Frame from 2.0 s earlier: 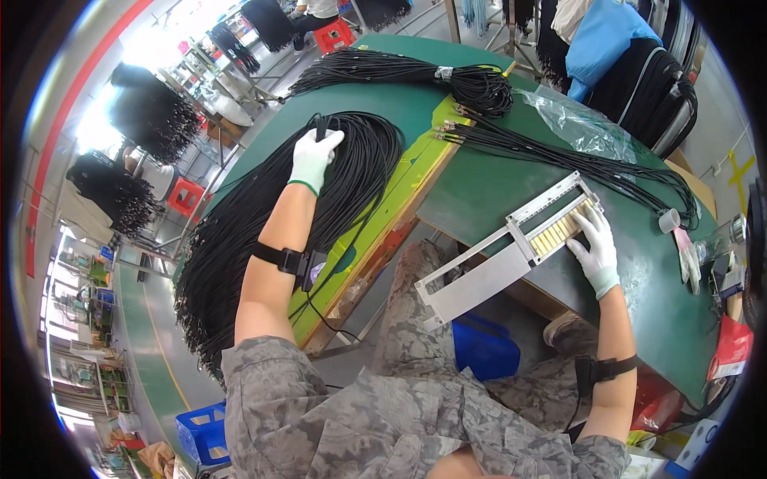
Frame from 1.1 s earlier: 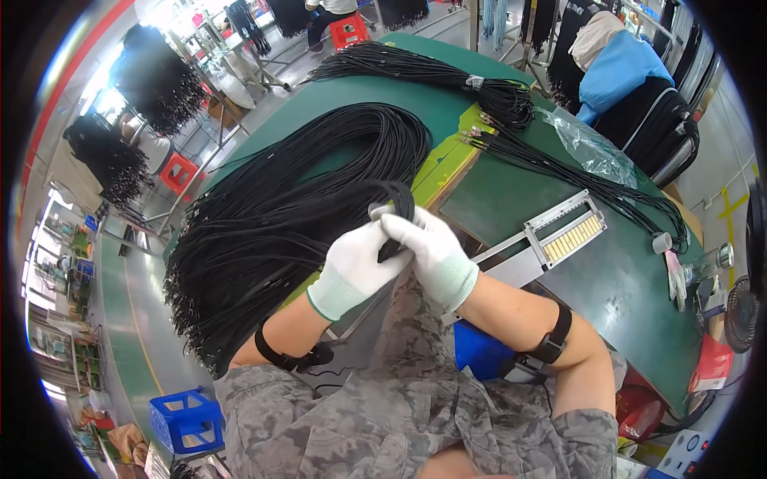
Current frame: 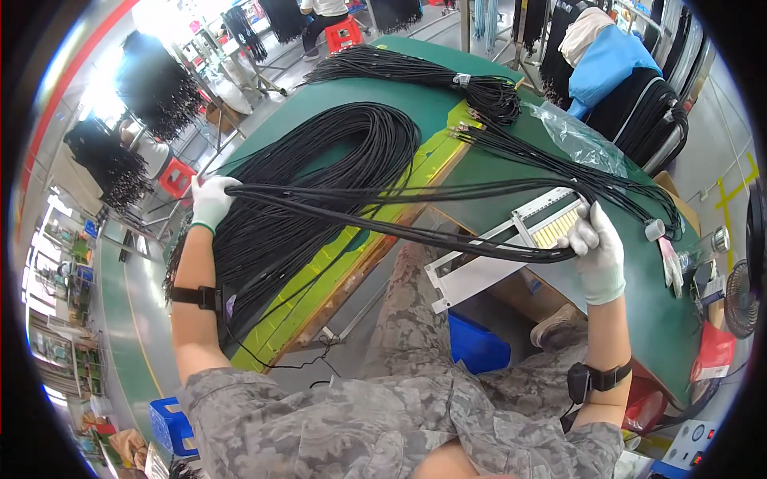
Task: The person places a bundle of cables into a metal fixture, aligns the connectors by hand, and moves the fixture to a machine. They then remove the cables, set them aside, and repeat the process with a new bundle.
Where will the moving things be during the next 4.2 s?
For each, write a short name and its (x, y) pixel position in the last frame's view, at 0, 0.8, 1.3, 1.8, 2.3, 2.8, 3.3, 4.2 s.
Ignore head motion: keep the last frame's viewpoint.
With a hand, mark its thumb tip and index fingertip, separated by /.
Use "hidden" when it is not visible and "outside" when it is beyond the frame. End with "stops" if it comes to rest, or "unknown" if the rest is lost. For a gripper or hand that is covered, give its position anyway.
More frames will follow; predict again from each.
looped bundle of black cables: (407, 210) (544, 242) (613, 299) (610, 290) (610, 300) (618, 289) (619, 282) (616, 280)
slotted metal fixture: (509, 245) (509, 245) (509, 245) (516, 247) (521, 257) stops
left hand: (226, 192)/(230, 181) (406, 156)/(415, 140) (551, 240)/(577, 211) (491, 242)/(510, 225) (493, 271)/(506, 245) (492, 276)/(506, 248) (517, 247)/(514, 235) (506, 229)/(508, 223)
right hand: (601, 201)/(582, 209) (681, 295)/(675, 295) (697, 378)/(698, 378) (607, 268)/(625, 245) (557, 259)/(562, 242) (558, 254)/(565, 244) (554, 253)/(557, 244) (555, 263)/(557, 261)

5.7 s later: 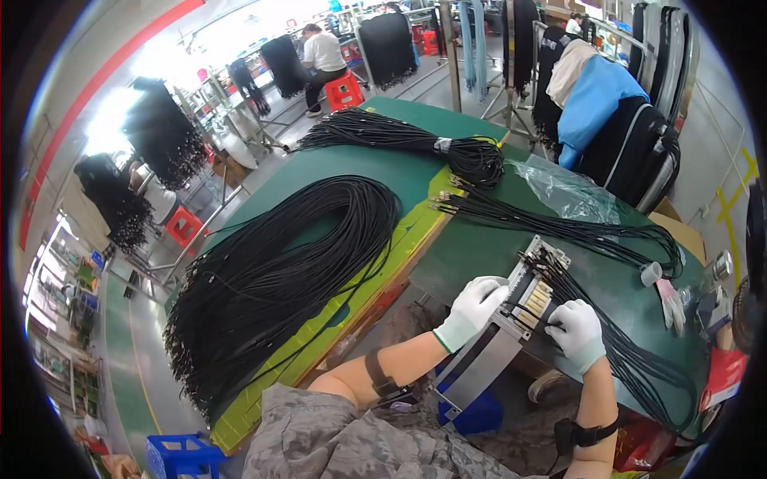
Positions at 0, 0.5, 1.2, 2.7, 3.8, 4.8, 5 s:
left hand: (502, 292)/(499, 299) (510, 316)/(496, 307) (495, 292)/(495, 288) (514, 314)/(509, 306) (520, 317)/(525, 302) (513, 301)/(512, 299) (508, 293)/(506, 289)
right hand: (545, 329)/(552, 323) (534, 339)/(535, 326) (542, 324)/(545, 321) (528, 331)/(533, 323) (534, 321)/(539, 318) (528, 314)/(533, 307) (536, 312)/(539, 306)

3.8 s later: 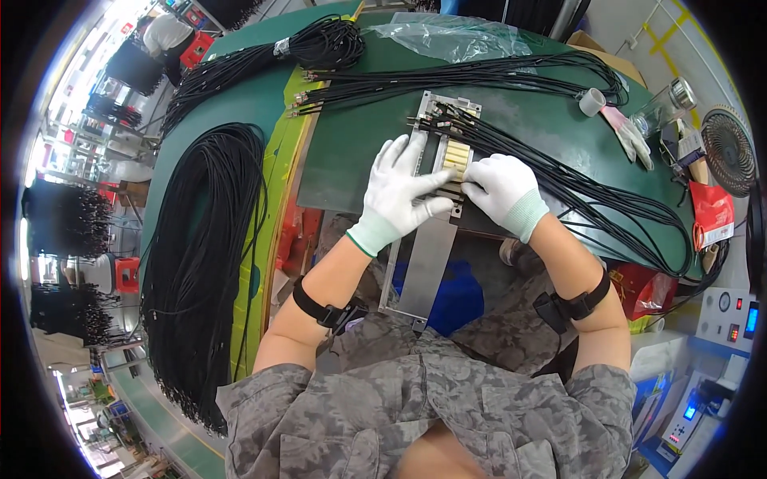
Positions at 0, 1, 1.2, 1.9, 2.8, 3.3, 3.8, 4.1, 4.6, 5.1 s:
left hand: (444, 190)/(443, 170) (427, 175)/(425, 172) (415, 168)/(411, 165) (400, 161)/(395, 165) (448, 190)/(453, 168) (426, 163)/(417, 160) (412, 154)/(411, 149) (441, 169)/(439, 150) (426, 156)/(420, 149) (425, 162)/(418, 166)
right hand: (466, 187)/(470, 183) (451, 183)/(455, 173) (460, 178)/(463, 170) (472, 179)/(475, 172) (480, 179)/(484, 175) (469, 177)/(474, 172) (479, 170)/(486, 169) (474, 172)/(478, 167) (497, 152)/(501, 145) (449, 178)/(452, 165)

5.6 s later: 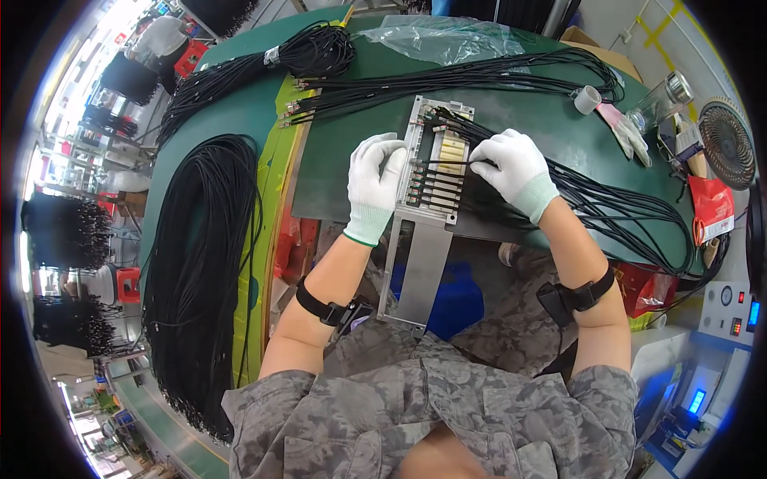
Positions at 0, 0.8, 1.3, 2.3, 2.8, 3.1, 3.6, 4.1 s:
left hand: (401, 153)/(399, 150) (443, 182)/(444, 162) (440, 177)/(440, 162) (401, 145)/(402, 145) (402, 145)/(405, 144) (405, 146)/(407, 144) (416, 150)/(416, 141) (450, 180)/(450, 150)
right hand: (475, 168)/(478, 162) (475, 169)/(476, 164) (484, 143)/(490, 136) (479, 161)/(482, 159) (480, 166)/(484, 162) (486, 164)/(490, 160) (480, 164)/(484, 160) (483, 140)/(490, 134)

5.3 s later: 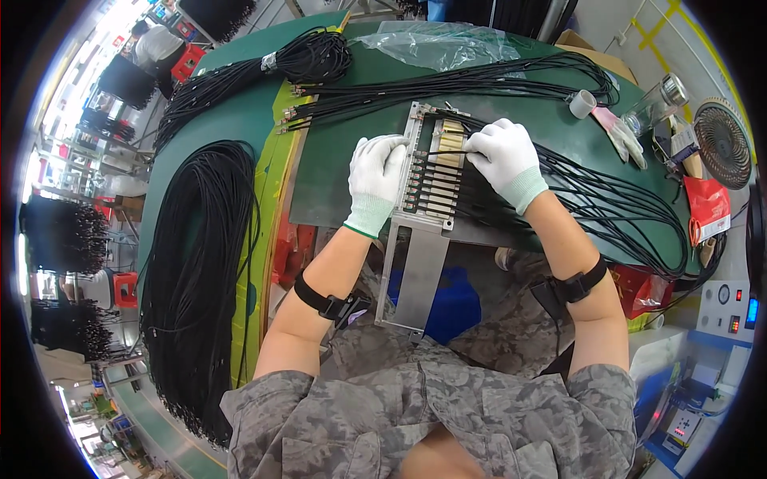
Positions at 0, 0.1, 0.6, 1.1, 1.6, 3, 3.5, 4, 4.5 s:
looped bundle of black cables: (568, 192) (568, 192) (568, 193) (566, 196) (572, 194) (567, 195) (582, 203) (582, 198) (568, 191)
left hand: (401, 149)/(404, 145) (401, 149)/(403, 144) (402, 148)/(404, 146) (434, 167)/(433, 149) (444, 181)/(443, 158) (442, 166)/(443, 146) (445, 170)/(447, 151) (419, 140)/(413, 133) (422, 144)/(420, 134)
right hand: (473, 155)/(473, 151) (471, 154)/(471, 150) (466, 152)/(465, 147) (464, 157)/(465, 152) (478, 140)/(484, 136) (467, 158)/(467, 152) (499, 109)/(507, 103) (494, 135)/(496, 128) (451, 152)/(448, 142)

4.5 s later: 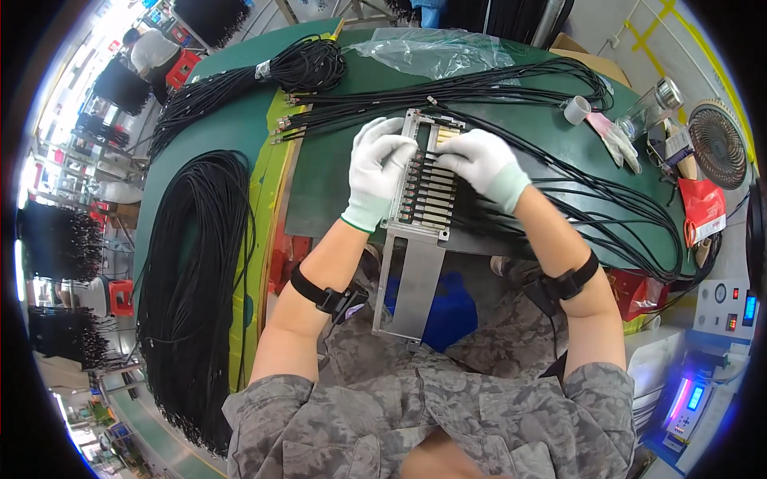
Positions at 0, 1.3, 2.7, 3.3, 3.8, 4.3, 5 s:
left hand: (417, 155)/(416, 145) (441, 171)/(440, 153) (401, 143)/(396, 129) (401, 142)/(391, 127) (397, 135)/(395, 129) (414, 143)/(415, 135) (427, 151)/(425, 142)
right hand: (447, 163)/(444, 153) (487, 131)/(494, 125) (434, 148)/(435, 134) (454, 159)/(452, 150) (469, 145)/(462, 141) (468, 151)/(456, 147) (481, 136)/(485, 132)

